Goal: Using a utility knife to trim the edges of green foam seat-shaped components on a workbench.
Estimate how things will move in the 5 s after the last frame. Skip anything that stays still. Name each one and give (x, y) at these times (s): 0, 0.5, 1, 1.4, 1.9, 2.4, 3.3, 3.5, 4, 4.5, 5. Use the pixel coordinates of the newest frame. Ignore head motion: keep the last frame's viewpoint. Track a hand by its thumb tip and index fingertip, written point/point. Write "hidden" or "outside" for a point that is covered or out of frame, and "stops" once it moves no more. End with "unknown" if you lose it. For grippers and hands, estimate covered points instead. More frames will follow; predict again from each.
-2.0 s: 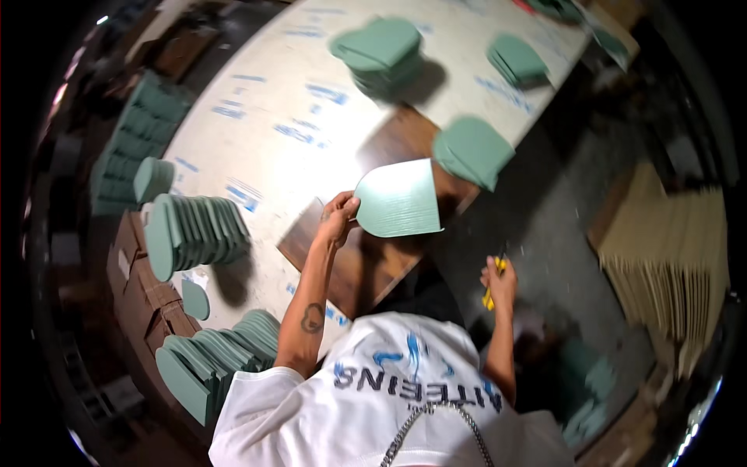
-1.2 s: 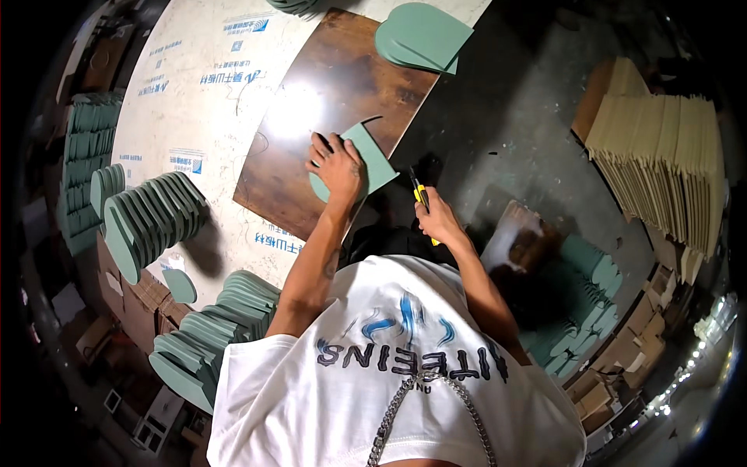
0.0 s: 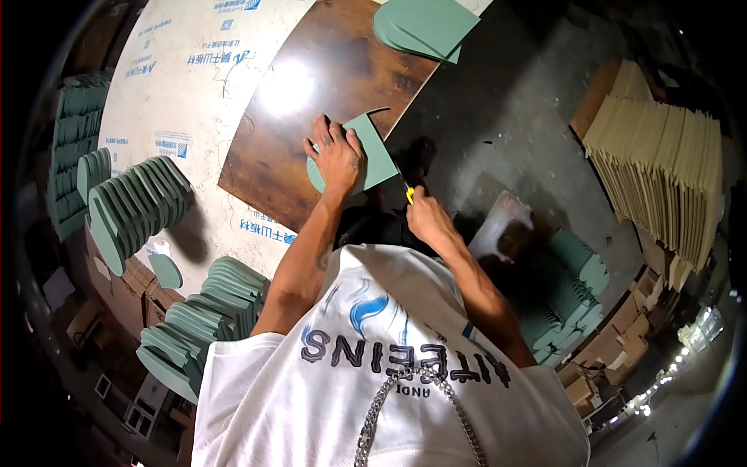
yellow utility knife: (413, 198) (416, 191) (410, 146) (420, 133) (430, 196) (408, 207) (403, 180) (398, 170) (447, 120) (452, 71) (468, 96)
green arch-shaped panel: (354, 156) (357, 153) (364, 150) (329, 124) (344, 153) (344, 155) (343, 150) (347, 145) (378, 96) (423, 21) (428, 14)
left hand: (350, 131)/(335, 121) (351, 126)/(336, 118) (343, 116)/(333, 120) (321, 140)/(319, 114) (365, 143)/(348, 118) (362, 134)/(344, 115) (354, 131)/(336, 115) (349, 126)/(331, 112) (289, 36)/(274, 38) outside outside
right hand: (410, 207)/(420, 198) (404, 192)/(414, 185) (388, 151)/(395, 139) (400, 127)/(407, 124) (418, 190)/(428, 178) (401, 208)/(411, 206) (388, 176)/(392, 163) (382, 168)/(390, 152) (429, 104)/(428, 101) (441, 58)/(446, 60) (456, 85)/(456, 86)

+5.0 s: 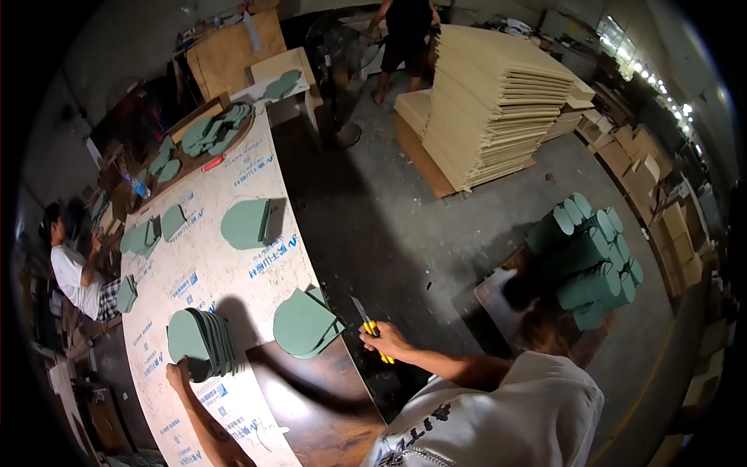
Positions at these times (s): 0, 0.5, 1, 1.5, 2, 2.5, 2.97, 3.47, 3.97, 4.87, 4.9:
yellow utility knife: (372, 330) (405, 338) (405, 328) (420, 357) (443, 368) (423, 387) (418, 408) (421, 402) (420, 406) (406, 395) (404, 396)
green arch-shaped panel: (187, 336) (186, 341) (153, 363) (343, 436) (359, 431) (355, 428) (369, 427) (367, 427) (372, 427) (365, 418) (365, 417)
left hand: (185, 355)/(174, 365) (206, 348)/(191, 339) (157, 379)/(159, 382) (358, 432)/(360, 424) (351, 419)/(326, 419) (343, 411)/(331, 414) (354, 412)/(344, 415) (353, 411)/(343, 414) (356, 415)/(345, 418) (347, 408)/(338, 410) (347, 408)/(338, 411)
right hand: (360, 336)/(362, 333) (391, 339)/(393, 337) (393, 331)/(393, 329) (409, 363)/(409, 359) (429, 367)/(434, 370) (417, 392)/(418, 388) (415, 412)/(420, 405) (421, 409)/(426, 400) (422, 408)/(417, 401) (400, 406)/(394, 396) (398, 405)/(391, 393)

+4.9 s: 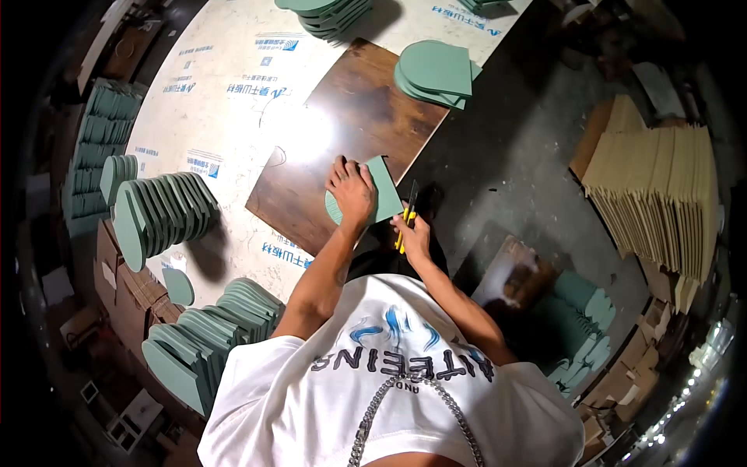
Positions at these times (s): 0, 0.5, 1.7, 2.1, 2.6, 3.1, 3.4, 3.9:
yellow utility knife: (406, 218) (413, 173) (420, 234) (425, 237) (425, 231) (437, 191) (483, 129) (470, 127)
green arch-shaped panel: (365, 193) (371, 204) (363, 205) (362, 204) (358, 198) (390, 181) (443, 82) (432, 72)
left hand: (363, 169)/(353, 163) (354, 180)/(352, 180) (371, 191)/(351, 173) (372, 193)/(353, 174) (370, 189)/(350, 170) (362, 158)/(351, 153) (295, 60)/(299, 65) (278, 29)/(281, 30)
right hand: (394, 218)/(400, 205) (401, 176)/(402, 167) (417, 233)/(421, 232) (420, 239)/(428, 237) (414, 229)/(420, 225) (423, 183)/(424, 176) (471, 114)/(474, 107) (461, 117)/(461, 114)

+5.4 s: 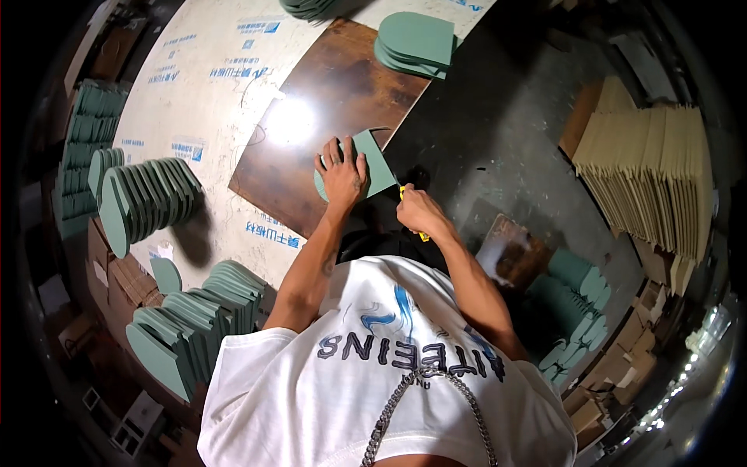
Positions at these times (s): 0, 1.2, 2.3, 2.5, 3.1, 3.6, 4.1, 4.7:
yellow utility knife: (407, 202) (414, 214) (438, 202) (435, 208) (435, 255) (428, 287) (413, 236) (424, 194)
green arch-shaped panel: (356, 168) (352, 170) (318, 185) (313, 193) (286, 227) (298, 228) (325, 228) (333, 165)
left hand: (361, 156)/(347, 137) (356, 159)/(343, 140) (282, 190)/(297, 169) (278, 202)/(291, 174) (255, 244)/(264, 206) (270, 214)/(283, 189) (289, 199)/(326, 176) (367, 198)/(360, 163)
right hand: (403, 200)/(409, 198) (403, 216)/(408, 212) (389, 189)/(395, 152) (382, 199)/(389, 157) (368, 240)/(379, 205) (351, 272)/(356, 228) (342, 230)/(352, 175) (412, 191)/(417, 184)

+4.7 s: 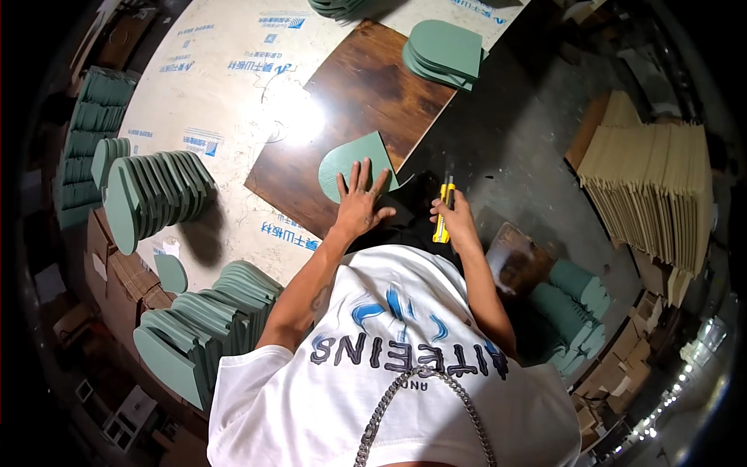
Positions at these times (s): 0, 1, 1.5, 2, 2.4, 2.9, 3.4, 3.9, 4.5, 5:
yellow utility knife: (446, 203) (419, 213) (422, 221) (431, 221) (430, 177) (508, 86) (492, 116) (504, 162) (464, 200) (430, 205)
green arch-shaped panel: (357, 168) (361, 172) (363, 174) (367, 173) (375, 161) (462, 37) (450, 49) stops
green arch-shaped panel: outside outside outside outside outside outside outside outside (368, 156) (373, 162)
left hand: (389, 203)/(384, 168) (372, 157)/(358, 138) (375, 162)/(361, 143) (379, 161)/(365, 146) (380, 140)/(364, 134) (306, 1)/(306, 11) outside outside (352, 168)/(335, 187) (395, 155)/(378, 132)
right hand: (435, 199)/(439, 192) (410, 213)/(419, 215) (414, 219)/(423, 222) (421, 209)/(423, 203) (415, 164)/(418, 153) (493, 73)/(499, 75) (481, 101)/(481, 100) (496, 146)/(498, 144) (455, 189)/(457, 185) (427, 199)/(432, 202)

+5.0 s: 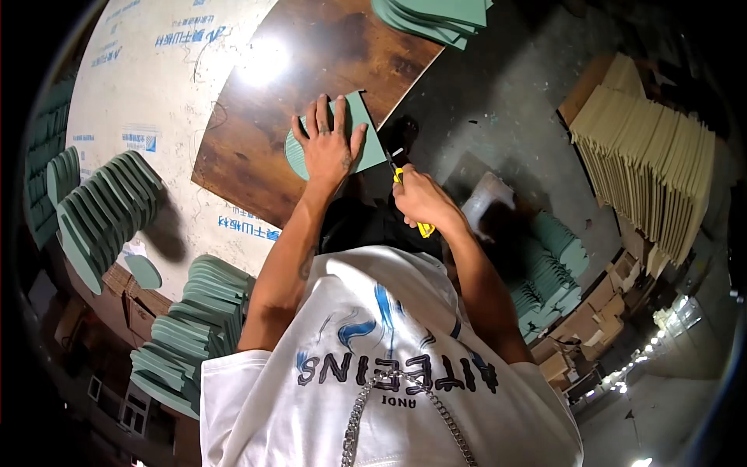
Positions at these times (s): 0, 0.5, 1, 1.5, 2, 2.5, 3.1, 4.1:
yellow utility knife: (405, 189) (408, 193) (412, 165) (440, 143) (423, 195) (407, 188) (409, 190) (409, 182)
green arch-shaped panel: (336, 137) (338, 138) (337, 135) (354, 156) (330, 144) (338, 146) stops
left hand: (363, 126)/(342, 99) (367, 126)/(346, 99) (363, 122)/(344, 96) (328, 142)/(338, 136) (361, 175)/(363, 148) (345, 123)/(324, 105) stops
right hand: (402, 183)/(407, 184) (400, 191)/(408, 190) (396, 160)/(397, 145) (418, 129)/(415, 123) (416, 191)/(417, 180) (400, 185)/(408, 184) (400, 185)/(410, 183) (390, 180)/(396, 166)

